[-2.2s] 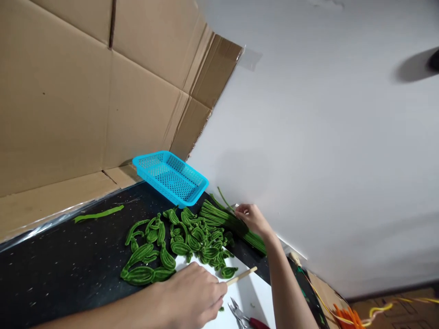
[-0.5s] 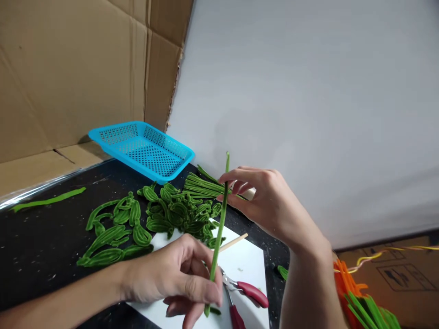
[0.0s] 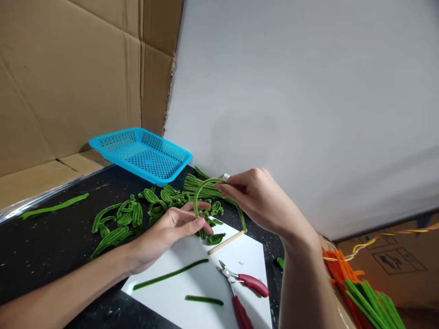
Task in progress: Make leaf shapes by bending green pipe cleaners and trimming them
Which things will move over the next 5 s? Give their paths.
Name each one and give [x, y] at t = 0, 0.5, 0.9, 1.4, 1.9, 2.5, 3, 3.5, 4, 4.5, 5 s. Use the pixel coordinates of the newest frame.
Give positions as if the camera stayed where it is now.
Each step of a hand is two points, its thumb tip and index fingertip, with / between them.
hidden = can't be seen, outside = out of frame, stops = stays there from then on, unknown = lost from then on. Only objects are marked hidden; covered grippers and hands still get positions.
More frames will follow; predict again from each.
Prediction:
green pipe cleaner: [217, 180] [208, 201] [210, 216] [206, 217] [206, 215] [204, 214] [208, 215] [210, 216] [214, 207] [214, 201] [215, 200]
left hand: [208, 219]/[211, 231] [216, 238]/[224, 250] [222, 251]/[218, 270] [217, 244]/[213, 259] [211, 232]/[204, 248] [202, 229]/[195, 252] [204, 227]/[195, 244] [214, 229]/[211, 245] [210, 223]/[216, 223] [204, 212]/[199, 211] [203, 215]/[199, 203]
right hand: [218, 184]/[236, 206] [213, 185]/[222, 201] [216, 192]/[209, 193] [210, 193]/[218, 192] [214, 196]/[219, 198] [211, 196]/[211, 196] [214, 197]/[221, 199] [210, 204]/[212, 202] [220, 203]/[216, 197] [229, 193]/[221, 188] [228, 191]/[224, 192]

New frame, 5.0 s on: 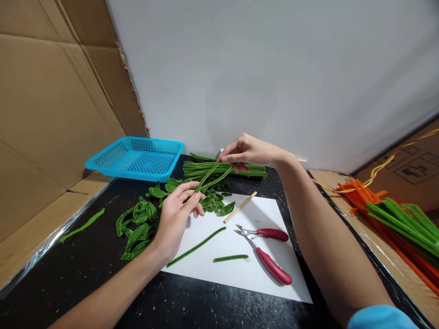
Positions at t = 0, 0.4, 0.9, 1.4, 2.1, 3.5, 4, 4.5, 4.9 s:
green pipe cleaner: [211, 175] [211, 173] [212, 175] [214, 167] [219, 168] [229, 173] [227, 177] stops
left hand: [203, 191]/[199, 183] [203, 189]/[199, 185] [201, 189]/[200, 191] [213, 196]/[206, 197] [212, 198]/[207, 197] [216, 199]/[206, 205] [217, 205]/[206, 210] [216, 203]/[203, 208] [214, 200]/[203, 206]
right hand: [221, 162]/[219, 165] [219, 160]/[219, 163] [221, 163]/[216, 161] [223, 154]/[218, 149] [231, 152]/[224, 150] [248, 162]/[251, 154] [239, 161]/[239, 151] [241, 158]/[252, 150] [242, 159]/[257, 152]

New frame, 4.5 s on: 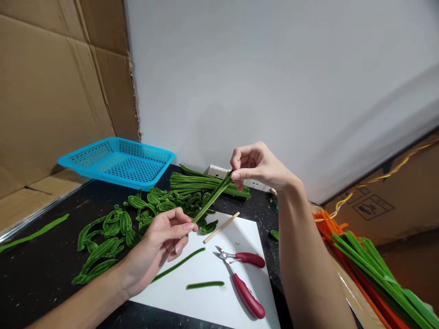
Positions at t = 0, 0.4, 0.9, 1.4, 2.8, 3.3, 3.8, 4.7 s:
green pipe cleaner: [213, 197] [212, 198] [211, 238] [230, 283] [229, 241] [229, 242] [224, 243] [218, 242]
left hand: [199, 222]/[185, 225] [197, 218]/[184, 223] [193, 223]/[213, 262] [233, 291]/[244, 319] [213, 238]/[210, 233] [207, 232]/[206, 230] [205, 231]/[204, 230] [203, 227]/[199, 227]
right hand: [229, 180]/[239, 173] [229, 181]/[243, 175] [230, 216]/[242, 200] [254, 250]/[256, 246] [258, 248]/[256, 235] [248, 255]/[253, 245] [246, 257]/[249, 251] [245, 262]/[245, 255]

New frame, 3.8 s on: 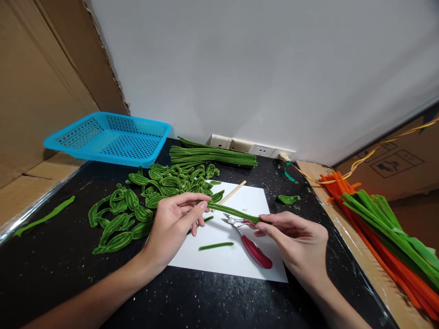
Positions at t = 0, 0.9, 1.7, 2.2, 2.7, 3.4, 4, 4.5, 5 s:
green pipe cleaner: [233, 212] [227, 211] [234, 210] [235, 211] [232, 228] [234, 248] [245, 270] [215, 231] [237, 235]
left hand: [212, 203]/[211, 201] [209, 199]/[206, 199] [211, 200]/[207, 200] [211, 200]/[208, 201] [214, 213]/[219, 226] [244, 250]/[238, 249] [260, 303]/[267, 328] [241, 243]/[241, 241] [232, 236]/[230, 240]
right hand: [256, 222]/[259, 217] [255, 227]/[255, 221] [254, 223]/[258, 219] [255, 224]/[259, 220] [263, 227]/[258, 221] [247, 238]/[243, 230] [253, 242]/[238, 212] [244, 243]/[239, 238] [256, 228]/[254, 227]

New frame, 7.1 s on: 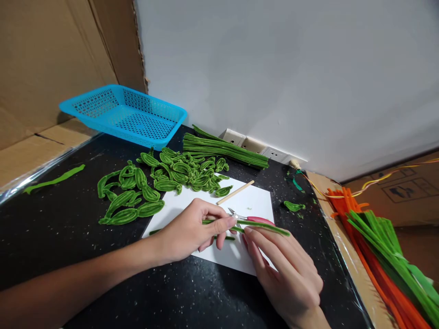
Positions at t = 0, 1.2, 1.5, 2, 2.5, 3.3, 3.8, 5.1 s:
green pipe cleaner: [242, 225] [246, 222] [246, 221] [249, 214] [249, 213] [242, 208] [240, 205] [240, 215]
left hand: [243, 225]/[230, 242] [235, 221]/[236, 221] [234, 213]/[238, 214] [235, 203]/[239, 203] [230, 194]/[229, 200] [231, 192]/[223, 197] [229, 192]/[222, 198] [233, 199]/[225, 202]
right hand: [253, 238]/[244, 236] [268, 226]/[274, 212] [262, 231]/[266, 213] [257, 229]/[255, 214] [268, 222]/[263, 215] [266, 222]/[268, 214] [266, 219]/[267, 212] [261, 231]/[256, 222]

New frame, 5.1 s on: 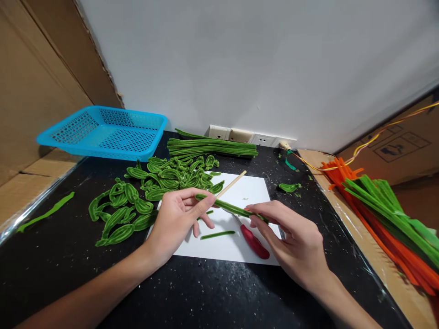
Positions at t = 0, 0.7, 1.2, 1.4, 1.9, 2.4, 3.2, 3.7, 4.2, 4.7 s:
green pipe cleaner: [232, 208] [232, 219] [231, 225] [231, 224] [230, 225] [231, 224] [229, 218] [232, 227] [234, 229] [234, 238]
left hand: [220, 195]/[216, 199] [232, 219]/[228, 213] [234, 226]/[233, 222] [235, 226]/[233, 223] [235, 225]/[233, 222] [232, 222]/[231, 214] [229, 217]/[226, 210] [231, 227]/[228, 214] [232, 226]/[234, 214] [226, 237]/[238, 236]
right hand: [255, 220]/[247, 213] [250, 228]/[240, 221] [248, 231]/[238, 230] [250, 230]/[239, 228] [251, 233]/[238, 229] [257, 225]/[248, 222] [251, 225]/[242, 223] [251, 232]/[244, 231] [242, 230]/[236, 234] [238, 240]/[242, 259]

